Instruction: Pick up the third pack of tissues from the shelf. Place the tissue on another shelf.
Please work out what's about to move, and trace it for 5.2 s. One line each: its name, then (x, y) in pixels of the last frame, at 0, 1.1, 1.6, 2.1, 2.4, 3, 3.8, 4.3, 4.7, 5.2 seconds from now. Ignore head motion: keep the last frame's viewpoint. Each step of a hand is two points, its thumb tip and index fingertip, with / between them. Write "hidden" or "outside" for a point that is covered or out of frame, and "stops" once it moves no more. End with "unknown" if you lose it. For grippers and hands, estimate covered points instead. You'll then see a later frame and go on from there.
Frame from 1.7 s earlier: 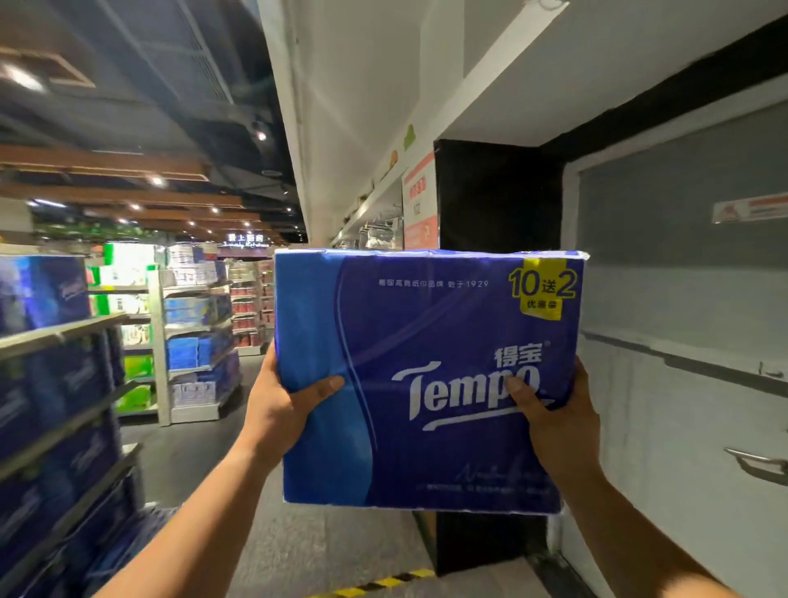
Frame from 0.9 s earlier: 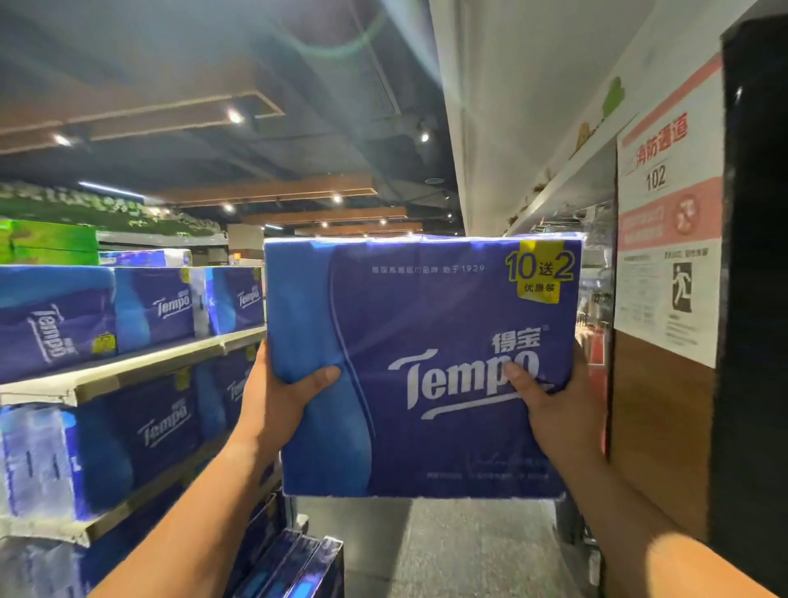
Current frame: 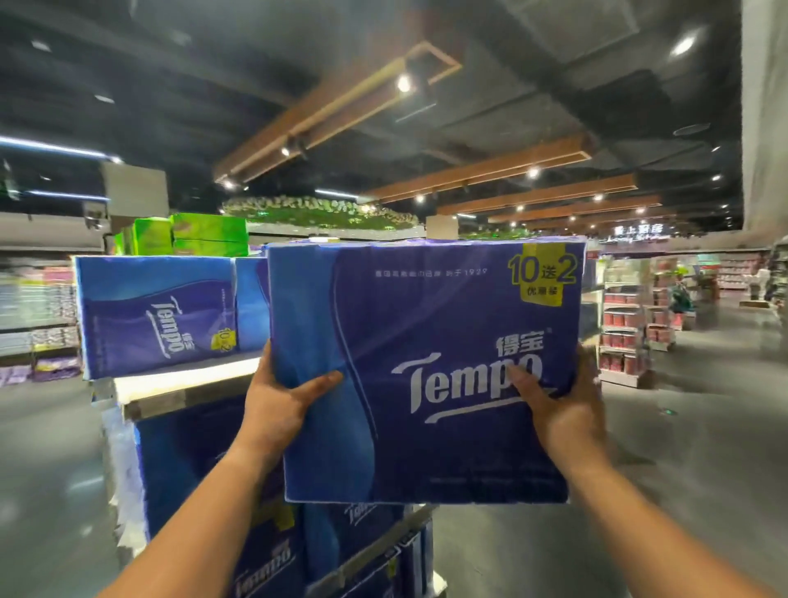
blue Tempo tissue pack: (426, 372) (341, 276) (312, 299) (304, 300) (301, 300) (301, 299) (398, 291) (398, 291) hidden hidden
left hand: (345, 377)/(304, 337) (305, 288)/(276, 267) (281, 306)/(252, 294) (269, 307)/(249, 288) (270, 307)/(252, 288) (273, 316)/(244, 306) (355, 363)/(323, 337) (409, 430)/(361, 405) unknown
right hand: (513, 369)/(549, 346) (378, 277)/(388, 267) (336, 298)/(346, 285) (328, 297)/(340, 291) (326, 298)/(343, 291) (331, 310)/(336, 307) (385, 339)/(381, 332) (413, 377)/(400, 371) (434, 511)/(392, 488) unknown

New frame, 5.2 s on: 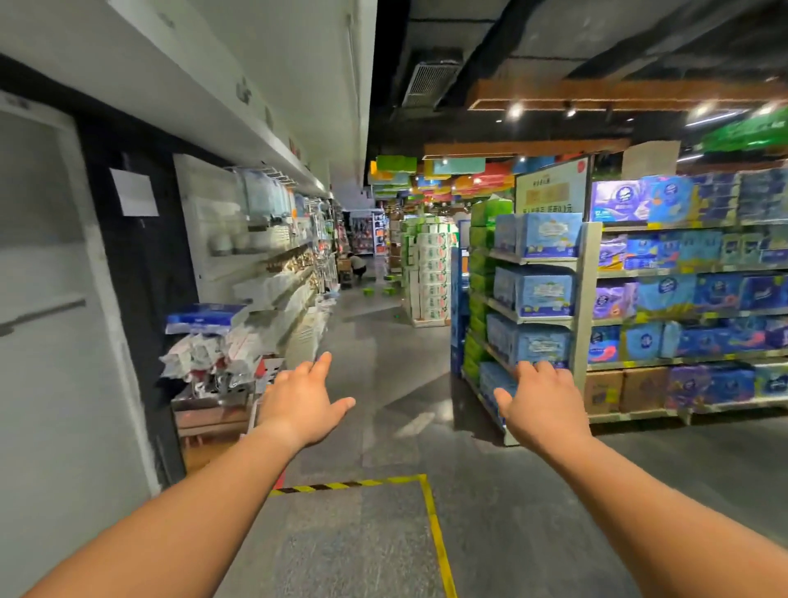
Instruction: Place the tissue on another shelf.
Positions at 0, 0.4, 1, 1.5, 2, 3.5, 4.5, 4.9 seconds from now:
blue Tempo tissue pack: (208, 318) (208, 318) (208, 318) (208, 318) (208, 318) (212, 319) (219, 287) (239, 268)
left hand: (354, 393)/(322, 347) (326, 338)/(298, 312) (290, 305)/(271, 300) (286, 288)/(267, 285) (257, 294)/(243, 296) (203, 310)/(191, 322) (219, 280)/(201, 283) (247, 261)/(237, 257)
right hand: (496, 385)/(517, 373) (411, 332)/(424, 324) (355, 295)/(363, 292) (335, 279)/(338, 276) (294, 282)/(293, 289) (215, 305)/(215, 308) (224, 275)/(218, 274) (240, 260)/(228, 258)

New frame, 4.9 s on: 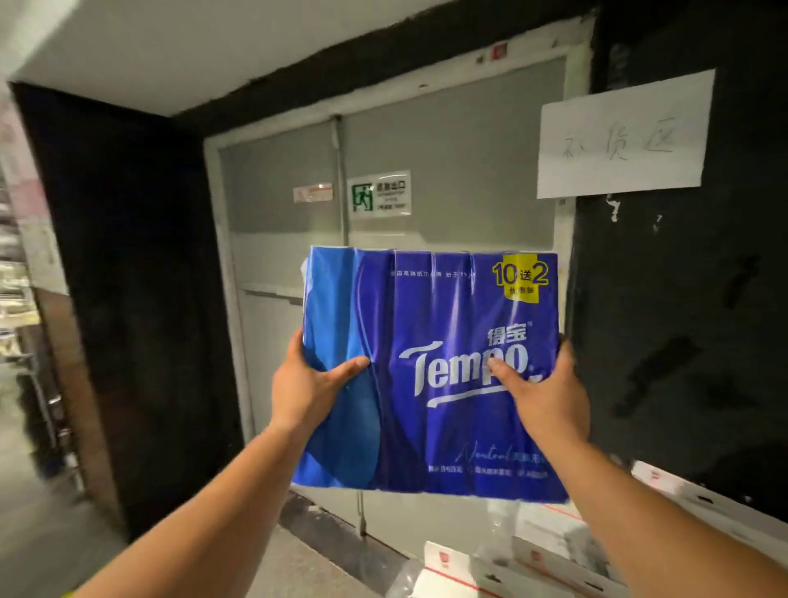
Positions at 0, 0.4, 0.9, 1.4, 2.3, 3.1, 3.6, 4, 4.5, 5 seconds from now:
blue Tempo tissue pack: (430, 372) (214, 352) outside outside outside hidden hidden hidden hidden hidden
left hand: (369, 354)/(314, 322) (122, 349)/(49, 314) outside outside outside unknown
right hand: (490, 357)/(544, 340) (272, 331)/(329, 308) (60, 296)/(115, 270) outside outside unknown

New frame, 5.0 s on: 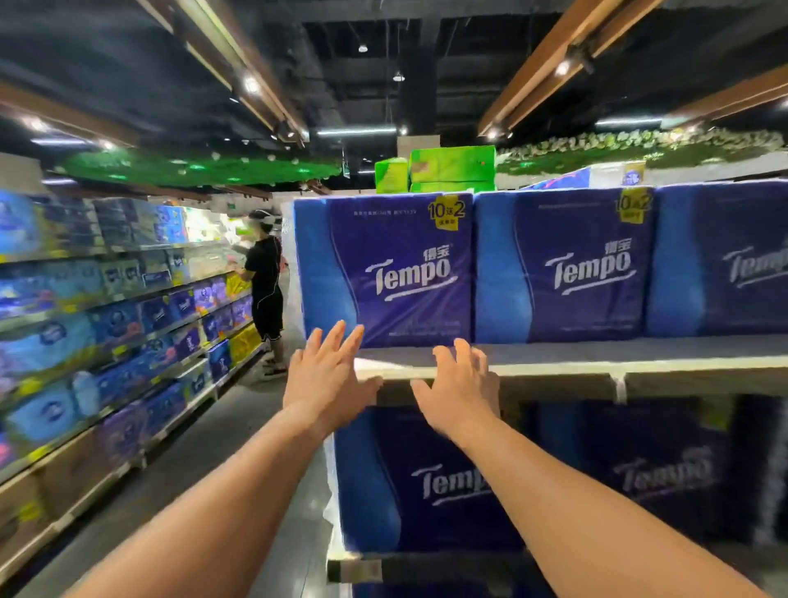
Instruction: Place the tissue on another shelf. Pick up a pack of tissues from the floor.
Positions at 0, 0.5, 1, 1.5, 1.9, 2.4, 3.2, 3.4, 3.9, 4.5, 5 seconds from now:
left hand: (383, 371)/(359, 319) outside unknown
right hand: (415, 372)/(436, 347) outside unknown

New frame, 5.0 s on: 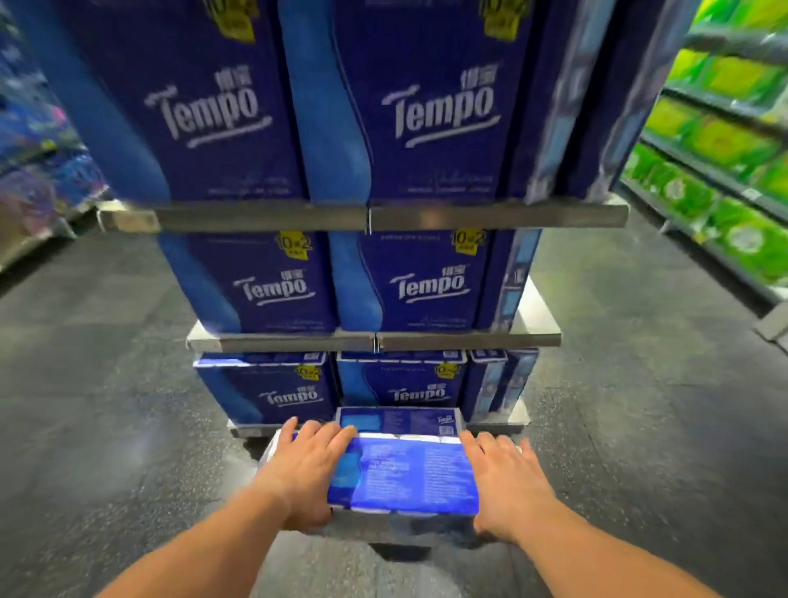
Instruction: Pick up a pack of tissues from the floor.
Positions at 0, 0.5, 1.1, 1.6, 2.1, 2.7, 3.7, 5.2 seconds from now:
blue Tempo tissue pack: (394, 483) (411, 450) hidden hidden hidden outside outside outside
left hand: (338, 509)/(354, 423) (197, 535)/(301, 251) unknown
right hand: (473, 517)/(463, 422) (778, 587)/(638, 258) unknown

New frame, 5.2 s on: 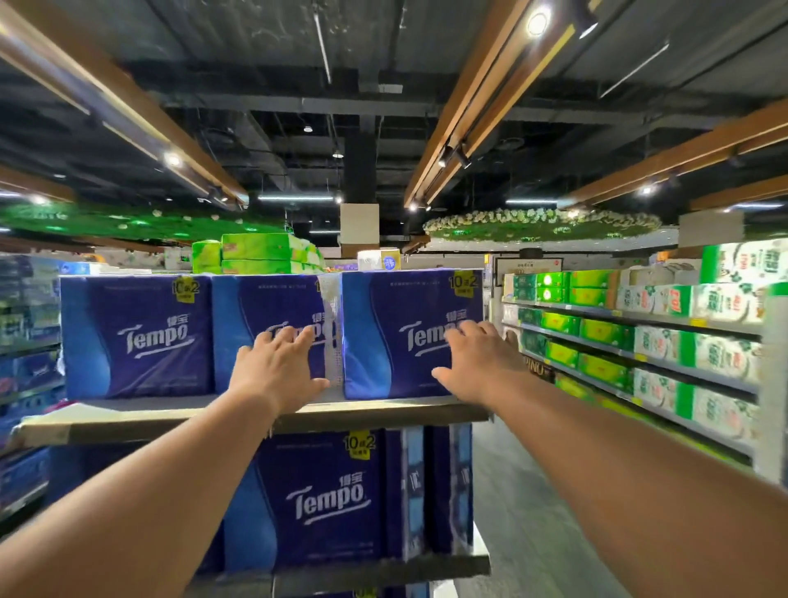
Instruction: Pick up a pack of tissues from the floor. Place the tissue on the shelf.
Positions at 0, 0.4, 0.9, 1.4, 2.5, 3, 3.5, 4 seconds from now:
left hand: (332, 377)/(310, 321) (283, 461)/(257, 370) (39, 582)/(68, 396) outside unknown
right hand: (432, 365)/(448, 338) (432, 448)/(454, 404) (227, 584)/(325, 468) outside unknown

